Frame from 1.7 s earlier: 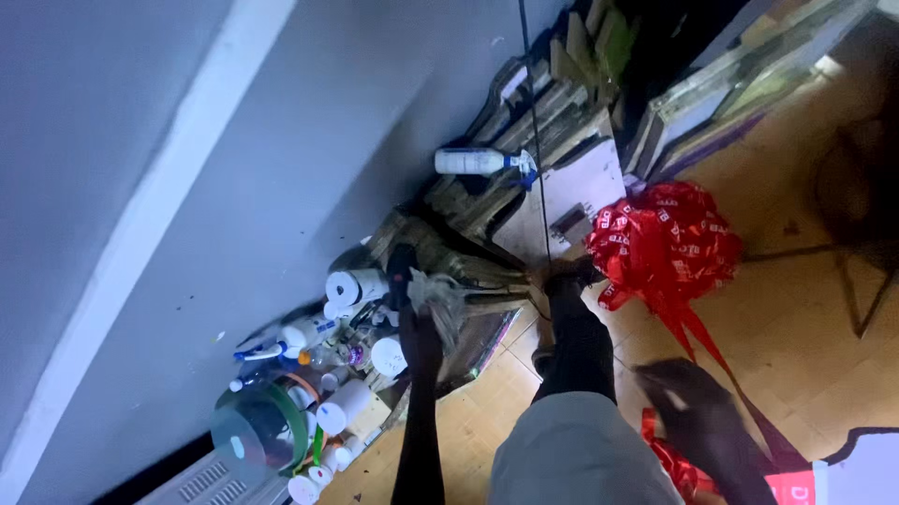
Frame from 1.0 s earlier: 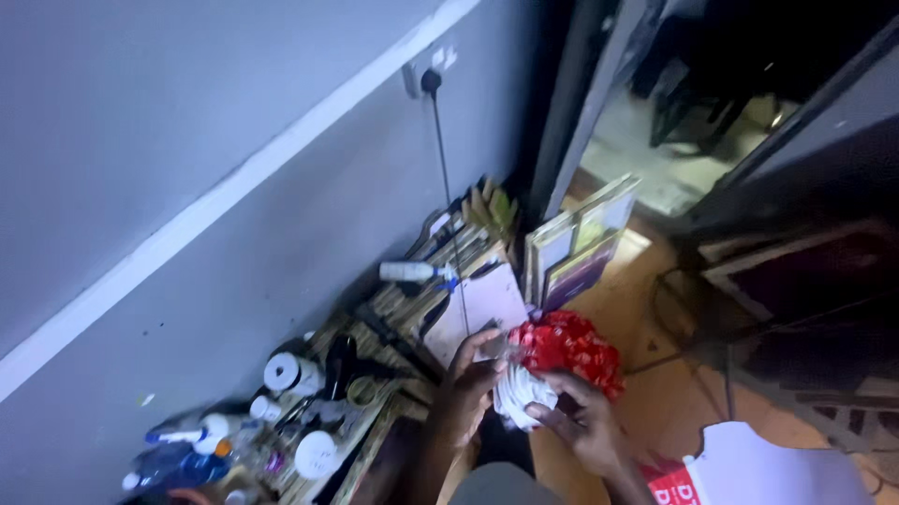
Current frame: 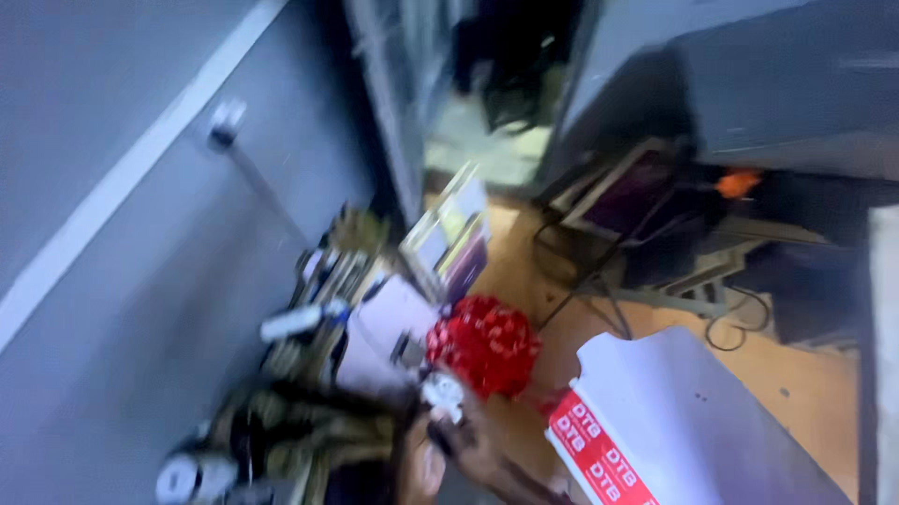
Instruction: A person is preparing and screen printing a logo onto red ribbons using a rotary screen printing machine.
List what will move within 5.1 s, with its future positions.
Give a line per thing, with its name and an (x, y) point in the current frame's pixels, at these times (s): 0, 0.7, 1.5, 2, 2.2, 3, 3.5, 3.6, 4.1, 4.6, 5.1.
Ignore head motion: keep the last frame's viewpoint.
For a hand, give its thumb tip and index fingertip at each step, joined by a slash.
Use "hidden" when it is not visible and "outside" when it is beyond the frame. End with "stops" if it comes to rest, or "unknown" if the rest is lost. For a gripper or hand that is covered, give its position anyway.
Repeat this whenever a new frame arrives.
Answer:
stained white cloth rag: (442, 396) (355, 449) outside outside outside outside outside outside outside outside outside
left hand: (430, 428)/(426, 412) (350, 474)/(354, 451) outside outside outside outside outside outside outside outside outside
right hand: (435, 421)/(442, 379) (367, 463)/(358, 430) outside/(345, 503) outside/(340, 501) outside outside/(438, 504) outside outside outside outside outside

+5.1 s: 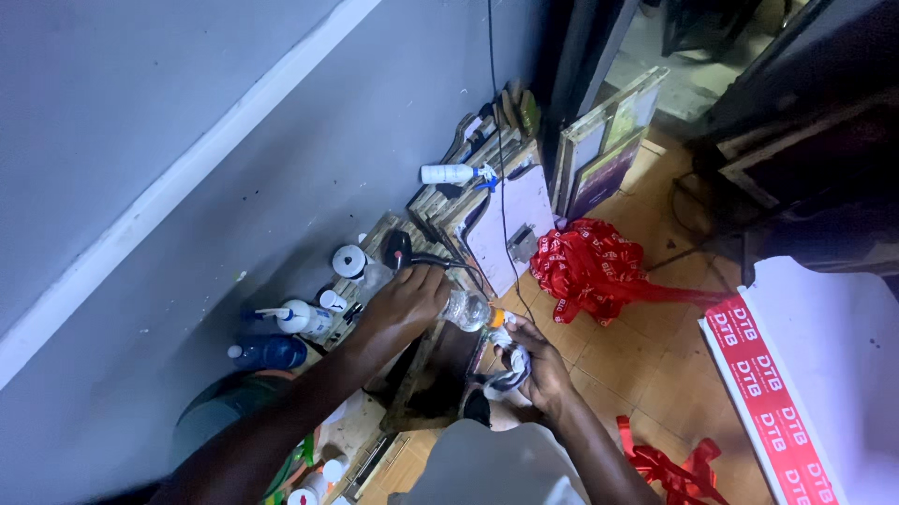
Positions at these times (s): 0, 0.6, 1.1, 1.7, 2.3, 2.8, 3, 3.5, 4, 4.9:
stained white cloth rag: (510, 365) (496, 362) (473, 363) (438, 361) (509, 368) (541, 372) (551, 377) (568, 364) (608, 353) (668, 340)
clear plastic bottle with orange cap: (435, 299) (408, 312) (375, 317) (343, 320) (330, 344) (331, 339) (335, 330) (339, 325) (344, 324) hidden
left hand: (437, 290)/(435, 283) (404, 305)/(405, 293) (387, 313)/(378, 304) (378, 345)/(357, 312) (351, 342)/(334, 347) (356, 348)/(334, 338) (358, 354)/(341, 336) (380, 325)/(378, 330) (466, 341)/(460, 338) (625, 334)/(622, 329)
right hand: (509, 326)/(503, 316) (494, 331)/(491, 320) (472, 329)/(469, 323) (433, 337)/(432, 330) (516, 345)/(518, 342) (541, 355)/(542, 347) (559, 362)/(561, 353) (575, 354)/(580, 348) (619, 338)/(623, 340) (717, 336)/(720, 341)

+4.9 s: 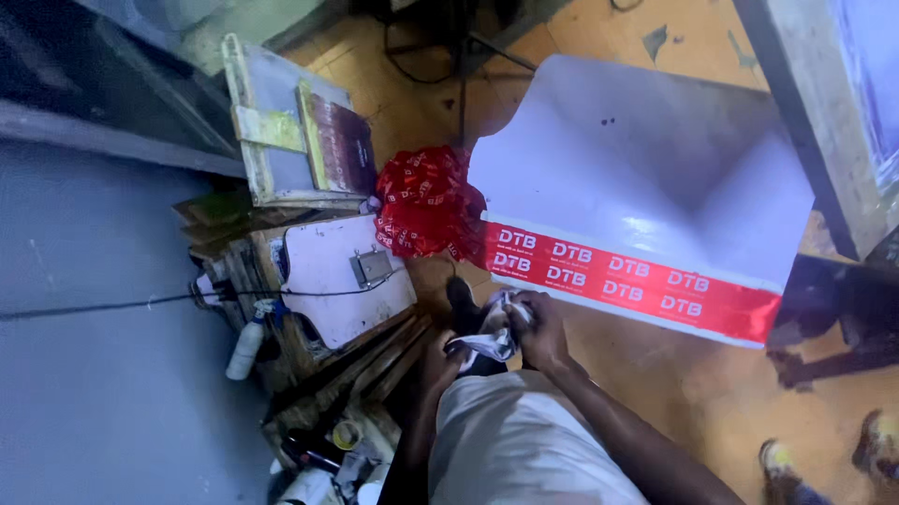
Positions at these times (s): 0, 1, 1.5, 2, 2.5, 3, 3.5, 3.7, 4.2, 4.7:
stained white cloth rag: (493, 331) (475, 308) (463, 294) (472, 280) (472, 276) (475, 268) (476, 266) (474, 269) stops
left hand: (471, 349)/(466, 345) (490, 307)/(495, 291) (474, 280)/(478, 282) (474, 274)/(473, 277) (474, 273)/(473, 275) (472, 272)/(472, 273) (471, 277)/(473, 278) (470, 280)/(472, 281) (467, 285)/(472, 286) (464, 294)/(470, 296)
right hand: (509, 307)/(516, 302) (489, 299)/(497, 286) (468, 289)/(477, 281) (473, 271)/(481, 264) (474, 268)/(482, 264) (474, 261)/(482, 255) (475, 255)/(482, 249) (474, 256)/(480, 252) (474, 260)/(481, 259) (475, 261)/(481, 261)

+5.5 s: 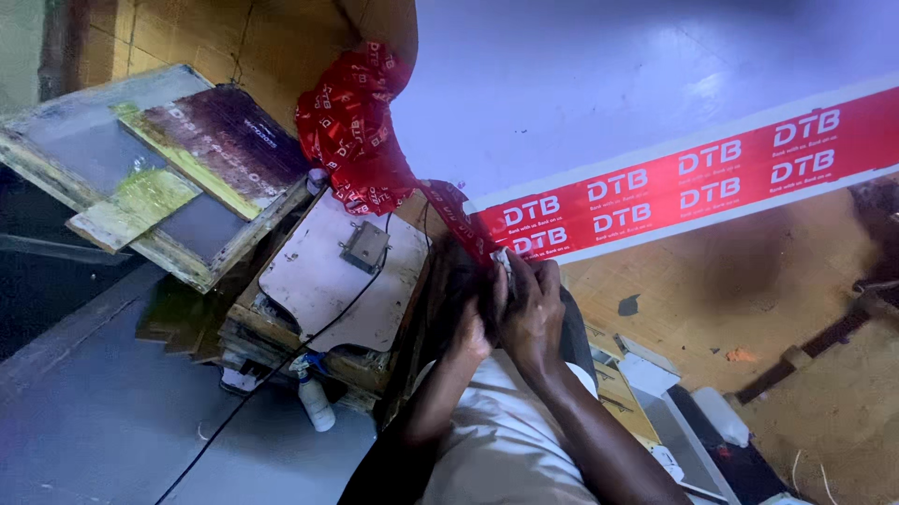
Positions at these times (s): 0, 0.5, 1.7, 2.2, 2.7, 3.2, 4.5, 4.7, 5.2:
stained white cloth rag: (500, 264) (505, 320) (534, 352) (528, 343) (510, 325) (511, 291) (501, 256) stops
left hand: (496, 278)/(502, 274) (479, 294)/(481, 295) (528, 348)/(527, 341) (509, 323)/(517, 327) (484, 284)/(506, 278) (478, 231)/(477, 246) (487, 238)/(489, 234) (489, 234)/(489, 229) (487, 241)/(488, 232)
right hand: (500, 270)/(507, 259) (516, 307)/(510, 298) (544, 346)/(542, 330) (517, 355)/(525, 331) (506, 319)/(507, 307) (504, 275)/(517, 273) (489, 236)/(499, 244) stops

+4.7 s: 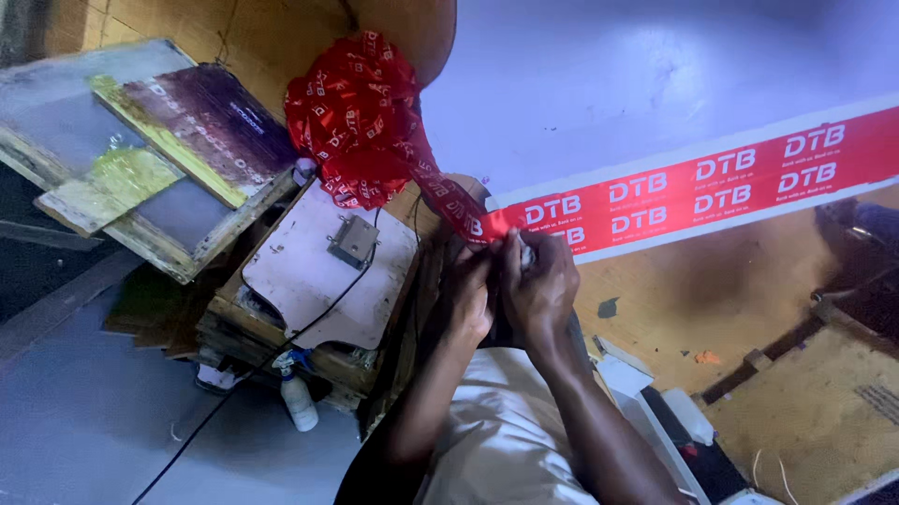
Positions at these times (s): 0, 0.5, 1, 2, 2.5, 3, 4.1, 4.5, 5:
stained white cloth rag: (524, 254) (526, 255) (524, 254) (530, 295) (546, 348) (592, 350) (528, 348) (547, 334) (547, 330)
left hand: (507, 234)/(506, 228) (504, 241)/(504, 232) (501, 241)/(504, 233) (504, 260)/(498, 255) (531, 173)/(522, 127) (528, 200)/(529, 163) (526, 284)/(524, 202) (519, 298)/(519, 218) (532, 303)/(530, 230)
right hand: (512, 233)/(522, 241) (512, 238)/(523, 245) (514, 234)/(520, 244) (526, 286)/(532, 290) (562, 330)/(557, 324) (602, 341)/(600, 331) (524, 337)/(533, 335) (544, 316)/(553, 312) (549, 315)/(554, 313)

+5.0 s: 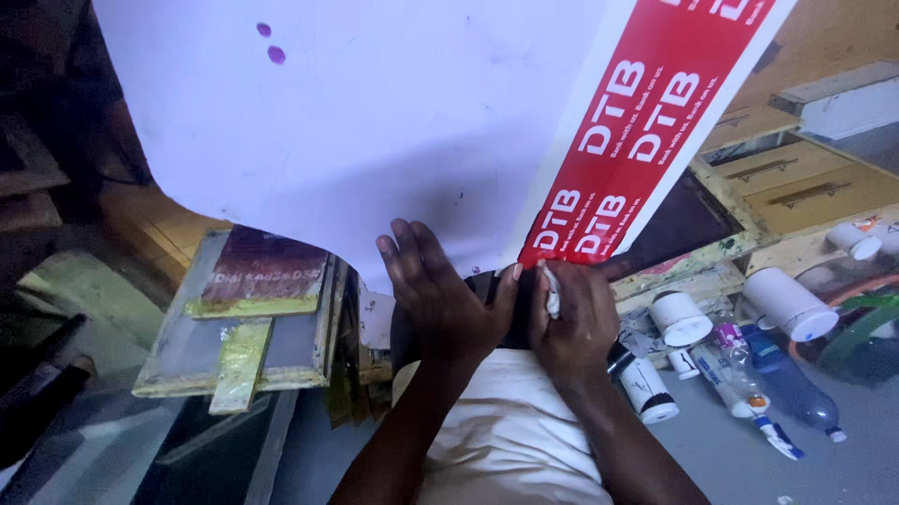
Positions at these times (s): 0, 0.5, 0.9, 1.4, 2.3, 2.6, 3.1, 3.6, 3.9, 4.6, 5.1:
stained white cloth rag: (551, 292) (562, 300) (563, 296) (555, 292) (563, 299) (561, 294) (564, 321) (564, 389) (585, 357) (568, 357) (555, 299)
left hand: (519, 266)/(421, 220) (520, 267)/(425, 222) (516, 266)/(423, 221) (518, 265)/(424, 221) (517, 269)/(417, 220) (516, 265)/(420, 219) (516, 268)/(418, 222) (552, 417)/(553, 358) (522, 375)/(514, 324) (413, 360)/(435, 362) (504, 285)/(462, 290)
right hand: (540, 272)/(545, 264) (553, 273)/(554, 267) (548, 272)/(552, 272) (551, 269)/(552, 265) (554, 269)/(554, 267) (557, 266)/(559, 266) (568, 302)/(571, 287) (558, 373)/(559, 356) (614, 325)/(602, 314) (609, 314)/(604, 298) (562, 271)/(575, 262)

